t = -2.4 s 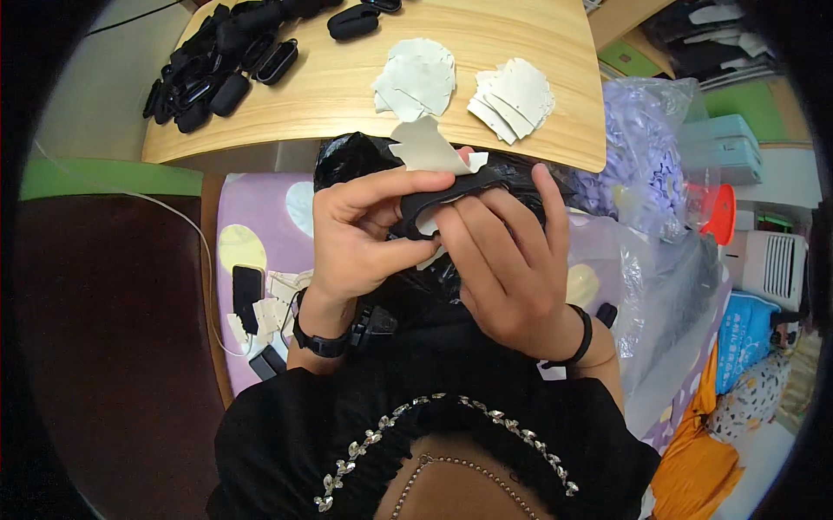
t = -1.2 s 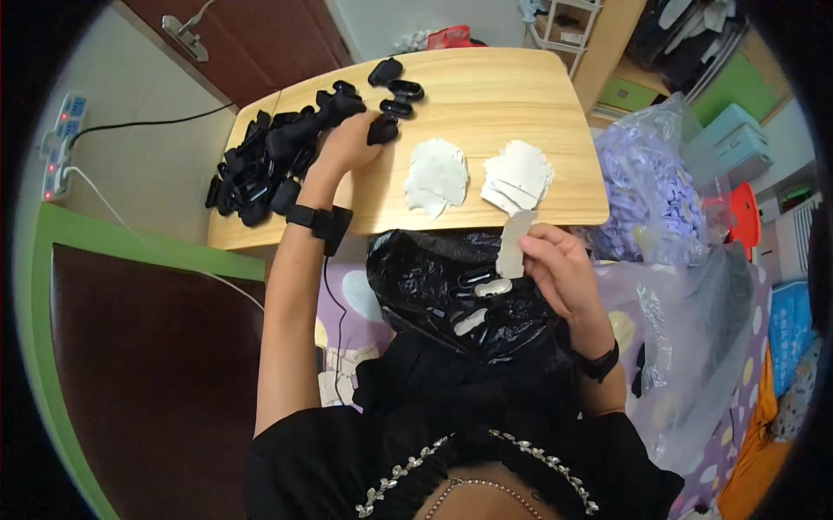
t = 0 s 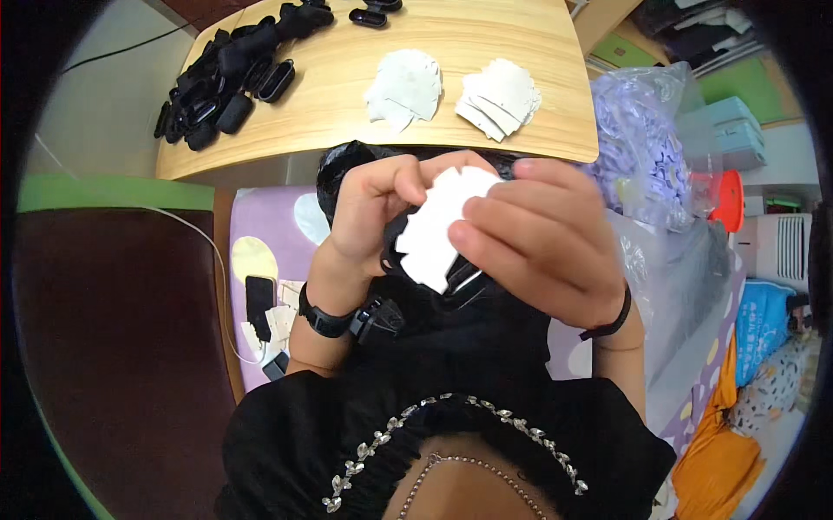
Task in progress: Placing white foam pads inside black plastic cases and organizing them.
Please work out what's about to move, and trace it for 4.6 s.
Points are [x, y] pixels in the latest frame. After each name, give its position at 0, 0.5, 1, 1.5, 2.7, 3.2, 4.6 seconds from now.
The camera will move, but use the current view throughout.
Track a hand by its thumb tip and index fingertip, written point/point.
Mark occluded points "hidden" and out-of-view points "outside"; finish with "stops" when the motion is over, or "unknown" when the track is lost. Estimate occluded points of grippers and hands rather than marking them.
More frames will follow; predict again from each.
black earbud case: [406, 247] [435, 225] [423, 198] [423, 174] [438, 153] [431, 142] [435, 151]
white foam pad: [442, 226] [438, 240] [431, 217] [424, 183] hidden hidden hidden
white foam pad: hidden hidden hidden [501, 82] [453, 175] [443, 168] [436, 166]
left hand: [403, 191]/[474, 168] [424, 186]/[488, 183] [403, 177]/[445, 162] [422, 209]/[413, 161] [438, 194]/[430, 161] [428, 187]/[418, 151] [417, 190]/[410, 157]
right hand: [492, 255]/[463, 232] [482, 257]/[462, 228] [473, 214]/[452, 190] [501, 106]/[505, 92] [458, 216]/[445, 186] [454, 214]/[437, 182] [436, 233]/[421, 180]

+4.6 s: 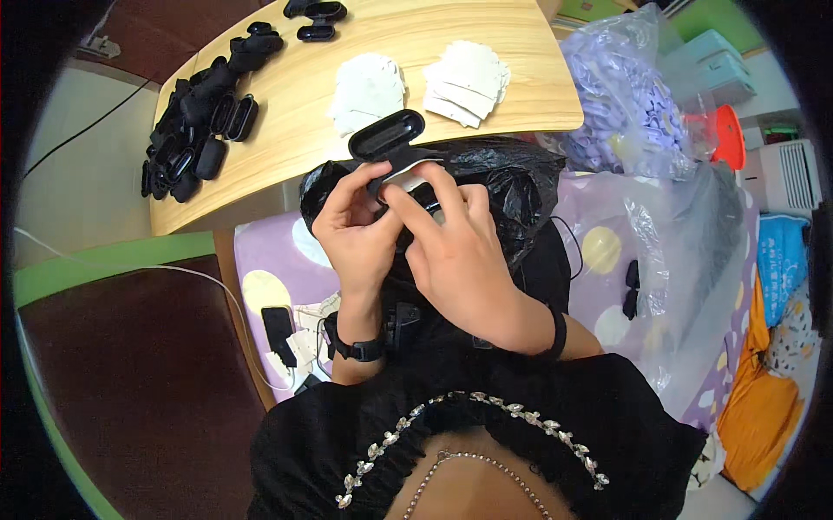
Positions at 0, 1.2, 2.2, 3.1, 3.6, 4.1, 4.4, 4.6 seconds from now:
black earbud case: [397, 161] [404, 216] [413, 212] hidden hidden hidden hidden hidden
white foam pad: [411, 170] [409, 218] hidden hidden hidden hidden hidden hidden
black plastic bag: [440, 212] [440, 212] [440, 212] [426, 305] [418, 220] [427, 219] stops
pile of black earbud cases: [202, 120] [202, 120] [202, 120] [202, 120] [202, 120] [202, 120] [211, 112] [222, 108]
left hand: [400, 198]/[384, 166] [382, 175]/[436, 172] [406, 190]/[424, 187] [332, 350]/[379, 264] [357, 269]/[366, 212] [199, 155]/[151, 124] [207, 148]/[171, 130] [222, 133]/[187, 116]
right hand: [427, 238]/[398, 189] [457, 256]/[426, 235] [459, 257]/[424, 241] [657, 315]/[654, 184] [531, 212]/[518, 167] [528, 54]/[497, 9] [361, 39]/outside [312, 62]/[298, 18]

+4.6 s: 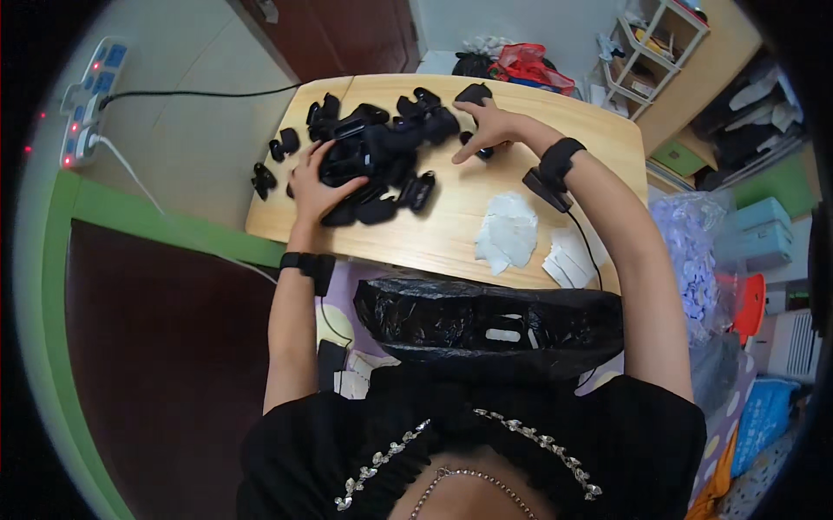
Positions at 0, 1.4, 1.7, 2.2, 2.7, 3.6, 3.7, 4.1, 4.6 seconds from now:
black earbud case: hidden hidden hidden hidden [476, 187] [563, 336] [562, 333] [553, 331] [522, 336]
white foam pad: hidden hidden hidden hidden [575, 239] [547, 361] [550, 357] [549, 352] [530, 353]
pile of black earbud cases: [371, 156] [425, 153] [424, 165] stops
stack of rounded white foam pads: [506, 231] [506, 231] [509, 239] [517, 246] stops
fanned stack of white foam pads: [571, 257] [548, 265] [553, 259] [568, 257] stops
left hand: [361, 178]/[333, 141] [433, 185]/[404, 130] [500, 254]/[517, 219] [515, 225]/[503, 196] [484, 202]/[461, 182] [541, 365]/[559, 340] [539, 363]/[559, 339] [532, 357]/[552, 335] [508, 355]/[530, 334]
right hand: [464, 161]/[462, 106] [551, 259]/[562, 225] [543, 274]/[559, 237] [567, 265]/[570, 237] [593, 249]/[592, 242] [554, 385]/[557, 367] [554, 383]/[556, 365] [543, 382]/[544, 361] [516, 396]/[523, 368]

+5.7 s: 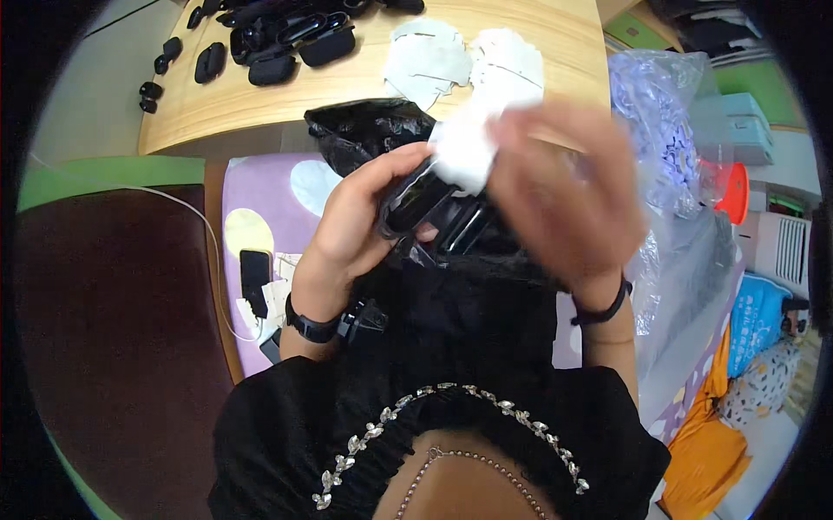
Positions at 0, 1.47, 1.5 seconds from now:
black earbud case: [419, 201] [452, 189] [454, 189]
white foam pad: [467, 146] [453, 206] [456, 208]
left hand: [395, 157]/[447, 157] [434, 223]/[428, 156] [435, 226]/[425, 158]
right hand: [519, 145]/[509, 123] [523, 259]/[494, 236] [519, 256]/[492, 231]

